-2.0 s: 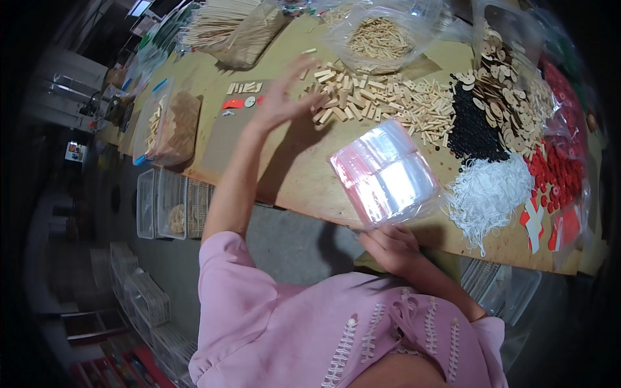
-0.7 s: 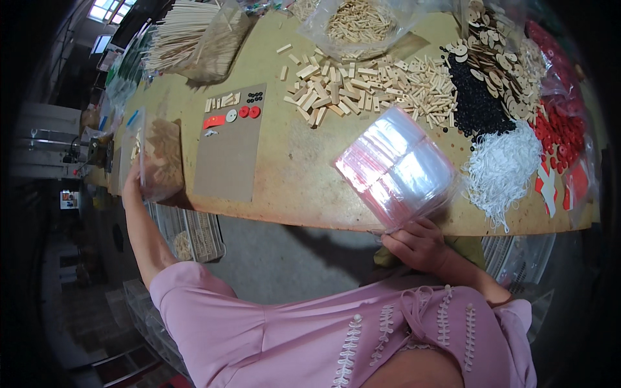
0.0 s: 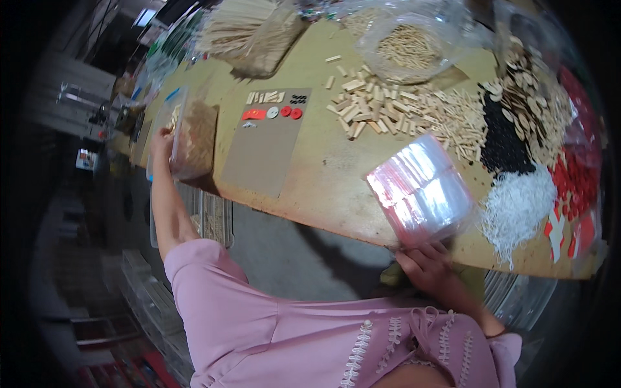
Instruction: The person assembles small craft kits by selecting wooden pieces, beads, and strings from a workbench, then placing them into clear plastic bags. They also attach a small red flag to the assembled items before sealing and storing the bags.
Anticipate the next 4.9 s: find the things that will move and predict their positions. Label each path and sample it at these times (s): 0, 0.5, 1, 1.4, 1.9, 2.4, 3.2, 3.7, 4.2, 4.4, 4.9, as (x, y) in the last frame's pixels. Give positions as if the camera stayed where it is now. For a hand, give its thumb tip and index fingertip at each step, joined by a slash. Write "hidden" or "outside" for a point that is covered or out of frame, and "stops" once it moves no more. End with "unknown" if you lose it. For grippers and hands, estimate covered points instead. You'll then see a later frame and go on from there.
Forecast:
clear plastic bin of wooden blocks with blue clips: (187, 136) (187, 136) (187, 136) (182, 136) (183, 138) (192, 103) (290, 20) (298, 23) (289, 26) (286, 25) (314, 22)
small clear zip bag: hidden hidden hidden (391, 248) (389, 249) (388, 250) (382, 257) (380, 259) (385, 254) (384, 256) (401, 272)
handful of wooden blocks: (169, 127) (298, 112) hidden hidden hidden hidden hidden hidden hidden hidden hidden
left hand: (175, 133)/(168, 131) (314, 106)/(307, 95) (197, 138)/(171, 137) (163, 149)/(178, 153) (165, 169)/(170, 164) (152, 150)/(163, 147) (237, 1)/outside (270, 28)/(250, 27) (265, 44)/(254, 33) (270, 48)/(260, 40) (351, 180)/(358, 171)
right hand: (406, 262)/(402, 256) (402, 261)/(398, 252) (401, 261)/(399, 256) (403, 260)/(400, 254) (403, 263)/(398, 255) (401, 261)/(401, 258) (398, 272)/(393, 265) (396, 273)/(392, 265) (400, 271)/(398, 266) (398, 269)/(398, 266) (410, 285)/(410, 282)

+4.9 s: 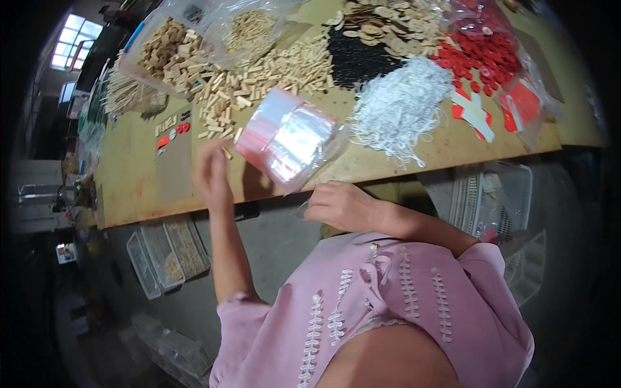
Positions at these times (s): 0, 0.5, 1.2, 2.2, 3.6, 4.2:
small clear zip bag: (301, 210) (371, 222) (393, 222) (389, 190) stops
left hand: (220, 151)/(225, 142) (368, 230)/(370, 221) (383, 228)/(384, 222) (200, 144)/(187, 141) (200, 77)/(197, 69) (208, 72)/(203, 70)
right hand: (316, 220)/(315, 217) (379, 237)/(380, 231) (403, 224)/(399, 220) (403, 184)/(401, 182) stops

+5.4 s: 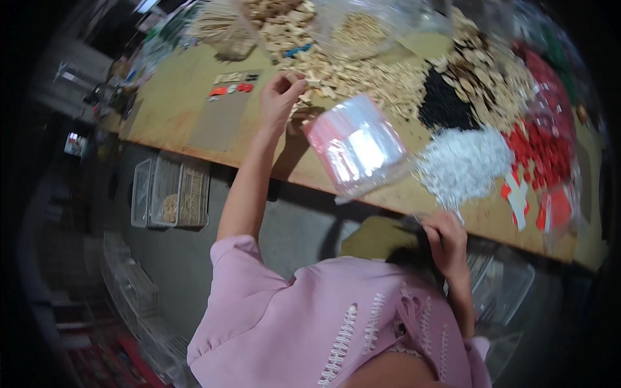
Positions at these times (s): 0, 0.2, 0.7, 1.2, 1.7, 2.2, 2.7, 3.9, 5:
small clear zip bag: (413, 223) (407, 217) (400, 228) (389, 223) (392, 230) (405, 237) (406, 216) (405, 219) (402, 214)
pair of thick wooden blocks: (308, 81) (357, 143) (389, 227) (389, 226) (392, 238) (401, 249) hidden hidden (405, 217)
few small wooden sticks: hidden hidden hidden hidden hidden hidden hidden (344, 83) (380, 141)
left hand: (304, 82)/(302, 76) (356, 146)/(355, 130) (385, 226)/(395, 214) (385, 239)/(391, 209) (387, 230)/(394, 198) (382, 232)/(385, 226) (339, 92)/(338, 81) (355, 85)/(350, 82) (394, 150)/(397, 138)
right hand: (428, 226)/(427, 223) (418, 226)/(417, 221) (403, 243)/(402, 235) (396, 242)/(395, 237) (408, 222)/(405, 220) (420, 225)/(420, 223) (419, 225)/(419, 222) (418, 227)/(419, 224) (408, 230)/(409, 223)

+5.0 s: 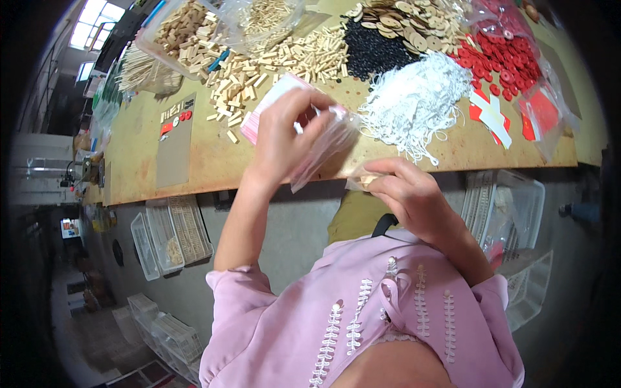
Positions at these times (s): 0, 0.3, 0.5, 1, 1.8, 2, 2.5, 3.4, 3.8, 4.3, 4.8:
small clear zip bag: (363, 178) (370, 183) (368, 186) (371, 186) (369, 190) (370, 190) (369, 193) (368, 173) (364, 164) (365, 172) hidden
few small wooden sticks: (312, 113) hidden hidden hidden hidden hidden hidden (306, 76) (331, 153) hidden hidden
left hand: (331, 116)/(329, 103) (339, 63)/(332, 49) (335, 64)/(330, 58) (334, 62)/(329, 58) (330, 58)/(326, 54) (330, 59)/(326, 54) (328, 60)/(326, 56) (312, 64)/(315, 59) (360, 151)/(363, 143) (357, 175)/(358, 166) (367, 181)/(365, 171)
right hand: (376, 193)/(374, 185) (390, 186)/(385, 182) (390, 187)/(386, 182) (393, 186)/(388, 181) (391, 188)/(387, 185) (391, 188)/(387, 186) (390, 190)/(387, 187) (388, 173)/(385, 170) (378, 174)/(372, 168) (366, 188)/(360, 176) (378, 183)/(371, 176)

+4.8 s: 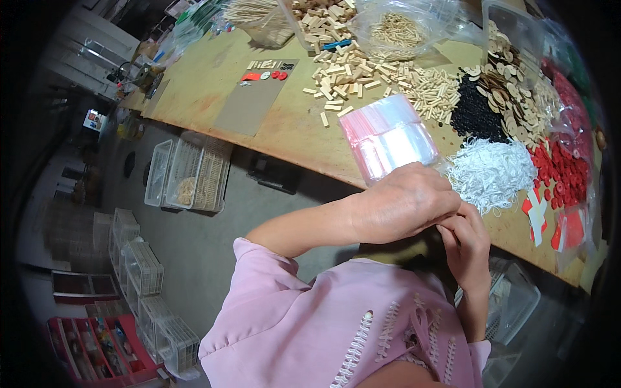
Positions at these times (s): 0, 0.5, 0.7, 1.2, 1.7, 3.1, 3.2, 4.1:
small clear zip bag: hidden hidden hidden (443, 213) (452, 225) (454, 231) (453, 231) (470, 202)
handful of black beads: hidden hidden hidden hidden hidden (464, 123) (463, 124) (474, 173)
left hand: (443, 220)/(446, 212) (431, 219)/(442, 210) (436, 217)/(443, 210) (465, 185)/(466, 176) (481, 124)/(469, 97) (460, 108)/(480, 110) (460, 112)/(478, 111) (458, 142)/(487, 154)
right hand: (442, 225)/(441, 217) (435, 227)/(432, 216) (433, 226)/(433, 215) (452, 228)/(451, 222) (464, 237)/(468, 230) (461, 243)/(464, 238) (461, 243)/(463, 239) (458, 216)/(463, 210)

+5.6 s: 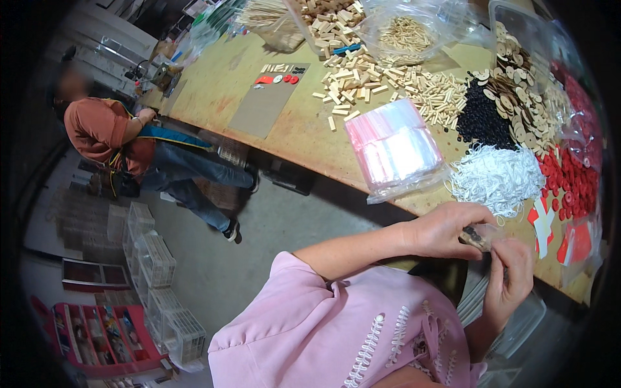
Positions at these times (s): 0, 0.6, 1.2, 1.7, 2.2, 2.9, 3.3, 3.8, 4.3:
small clear zip bag: (481, 237) (470, 244) (515, 236) (522, 221) (507, 224) (490, 225) (493, 229) (485, 223) (492, 227)
handful of black beads: (472, 235) (467, 240) (515, 236) hidden hidden hidden hidden hidden hidden
round wooden disc: hidden hidden hidden (541, 182) (513, 216) hidden hidden hidden hidden
left hand: (479, 252)/(488, 231) (465, 264)/(488, 236) (508, 115)/(505, 107) (539, 169)/(541, 163) (512, 223)/(530, 191) (485, 221)/(498, 207) (485, 234)/(501, 217) (498, 233)/(502, 216) (495, 230)/(509, 216)
right hand: (495, 251)/(496, 241) (499, 256)/(497, 248) (518, 254)/(520, 247) (524, 240)/(527, 234) (524, 227)/(526, 222) (511, 219)/(513, 214) (512, 223)/(511, 218) (519, 220)/(518, 217) (520, 227)/(517, 224)

